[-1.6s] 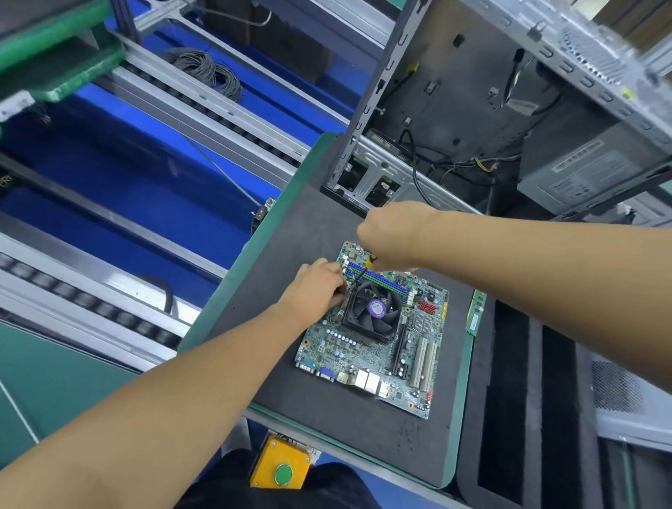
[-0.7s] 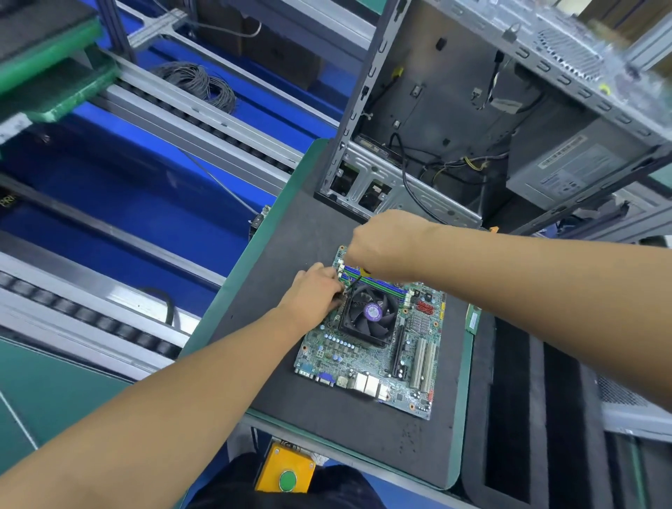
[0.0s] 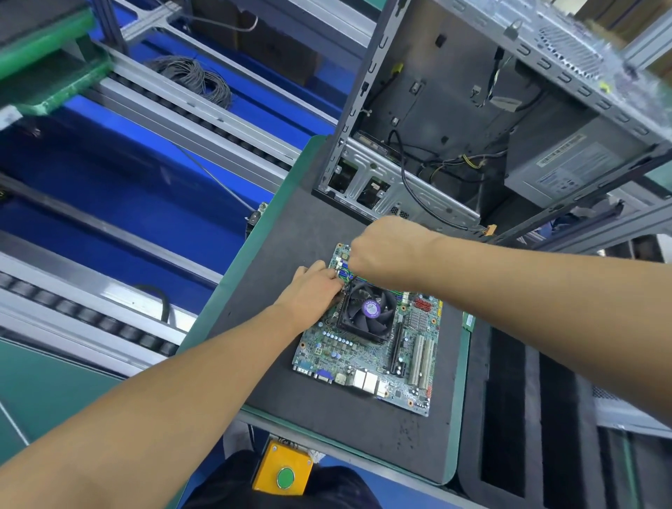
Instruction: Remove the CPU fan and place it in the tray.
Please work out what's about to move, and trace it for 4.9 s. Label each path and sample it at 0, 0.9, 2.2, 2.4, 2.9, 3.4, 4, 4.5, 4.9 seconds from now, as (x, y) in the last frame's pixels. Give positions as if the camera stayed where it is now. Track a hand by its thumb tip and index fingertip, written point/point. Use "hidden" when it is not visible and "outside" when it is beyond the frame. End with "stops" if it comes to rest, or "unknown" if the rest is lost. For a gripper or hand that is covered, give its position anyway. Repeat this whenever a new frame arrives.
yellow-handled screwdriver: hidden (371, 276) (356, 271) (371, 278) (388, 256) (383, 276) (228, 364) (80, 472) (130, 490)
left hand: (335, 287)/(337, 286) (337, 289)/(335, 287) (336, 293)/(336, 284) (337, 291)/(338, 285) (335, 296)/(337, 287) (349, 262)/(357, 291) (233, 349)/(238, 343) (81, 491)/(90, 503) (112, 442)/(118, 427)
right hand: (372, 253)/(376, 263) (380, 261)/(389, 272) (360, 250)/(376, 246) (379, 260)/(401, 270) (392, 251)/(405, 243) (390, 291)/(389, 301) (234, 387)/(224, 369) (106, 477)/(109, 477) (134, 469)/(135, 467)

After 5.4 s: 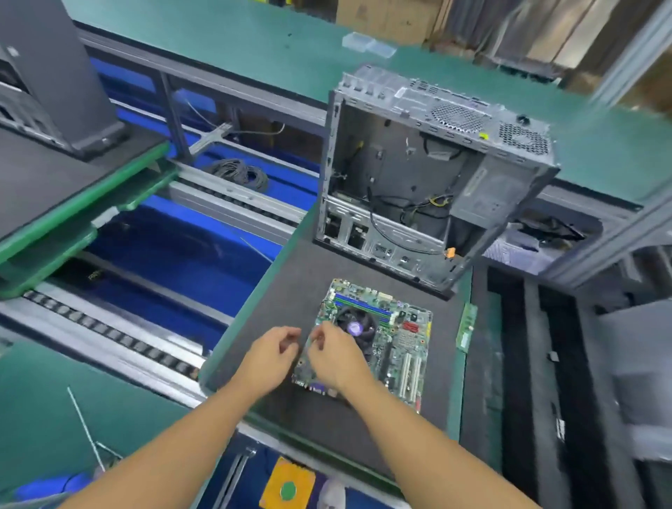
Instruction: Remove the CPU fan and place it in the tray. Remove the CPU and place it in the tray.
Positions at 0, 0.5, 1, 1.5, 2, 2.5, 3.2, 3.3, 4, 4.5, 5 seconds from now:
black CPU fan: (355, 329) (349, 330) (435, 322) (571, 408) (618, 484) (587, 498) (586, 477) (582, 476) (577, 444) (572, 440) (572, 440)
blue and black cables: hidden (576, 400) (576, 400) (576, 400) (576, 400) (577, 380) (554, 374) stops
left hand: (294, 344)/(300, 331) (322, 331)/(337, 324) (413, 312)/(414, 313) (530, 389)/(524, 373) (572, 469)/(538, 452) (544, 420)/(536, 408) (600, 490)/(555, 451) (586, 480)/(552, 444) (567, 421)/(564, 423) (496, 344)/(507, 347) (339, 313)/(356, 312)
right hand: (315, 345)/(312, 337) (347, 353)/(358, 311) (418, 331)/(444, 323) (549, 407)/(581, 406) (593, 483)/(636, 494) (565, 500)/outside (561, 471)/(617, 476) (559, 470)/(605, 472) (571, 462)/(580, 463) (515, 383)/(518, 376) (410, 342)/(404, 335)

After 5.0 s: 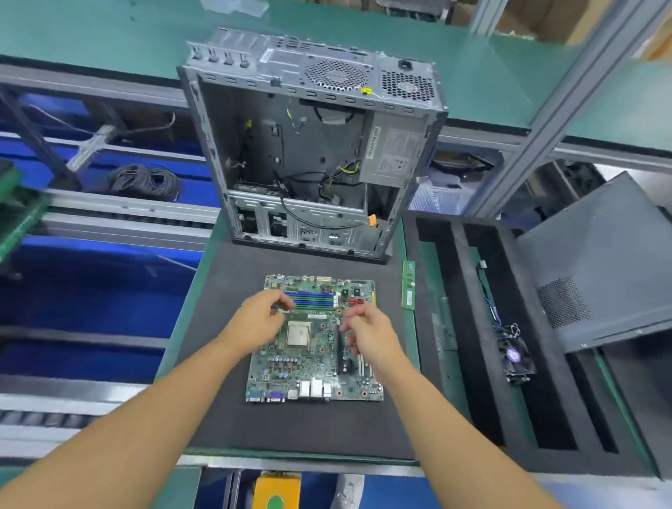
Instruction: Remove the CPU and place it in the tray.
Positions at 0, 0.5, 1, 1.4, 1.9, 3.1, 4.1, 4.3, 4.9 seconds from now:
square CPU chip: (298, 334) (298, 334) (298, 334) (298, 334) (298, 334) (299, 339) (424, 314) (437, 305) (429, 261)
left hand: (276, 313)/(293, 307) (300, 346)/(296, 322) (303, 348)/(298, 326) (303, 346)/(298, 326) (301, 349)/(297, 328) (287, 342)/(288, 332) (420, 330)/(424, 314) (434, 322)/(435, 305) (426, 324)/(420, 301)
right hand: (354, 321)/(346, 316) (310, 352)/(315, 329) (308, 349)/(316, 334) (310, 320)/(320, 332) (309, 313)/(313, 329) (311, 347)/(315, 340) (419, 324)/(421, 310) (432, 312)/(435, 301) (424, 266)/(426, 252)

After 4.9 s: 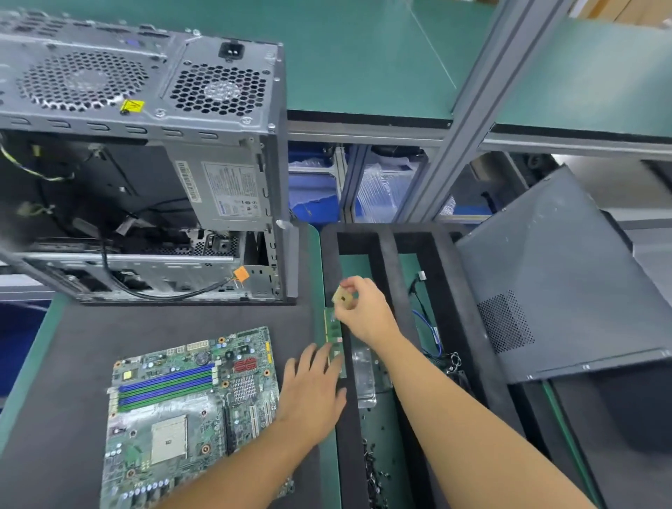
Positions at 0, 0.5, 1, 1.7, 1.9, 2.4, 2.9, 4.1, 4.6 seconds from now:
square CPU chip: (343, 298) (329, 293) stops
green motherboard: (194, 425) (194, 425) (207, 436) (204, 430) (203, 434) (208, 450) (276, 436) (521, 263) (500, 242)
blue and black cables: (426, 320) (426, 320) (426, 320) (426, 320) (426, 320) (426, 320) (426, 320) (425, 332) (435, 367)
left hand: (343, 383)/(338, 349) (319, 368)/(319, 334) (184, 359)/(175, 346) (124, 404)/(114, 403) (119, 407)/(115, 404) (132, 402)/(127, 402) (207, 372)/(206, 376) (420, 320)/(420, 271) (429, 358)/(424, 337)
right hand: (338, 305)/(340, 286) (331, 300)/(323, 276) (272, 356)/(271, 355) (244, 420)/(275, 397) (248, 423)/(273, 412) (278, 417)/(285, 440) (340, 408)/(340, 423) (548, 224)/(554, 239) (521, 206)/(528, 223)

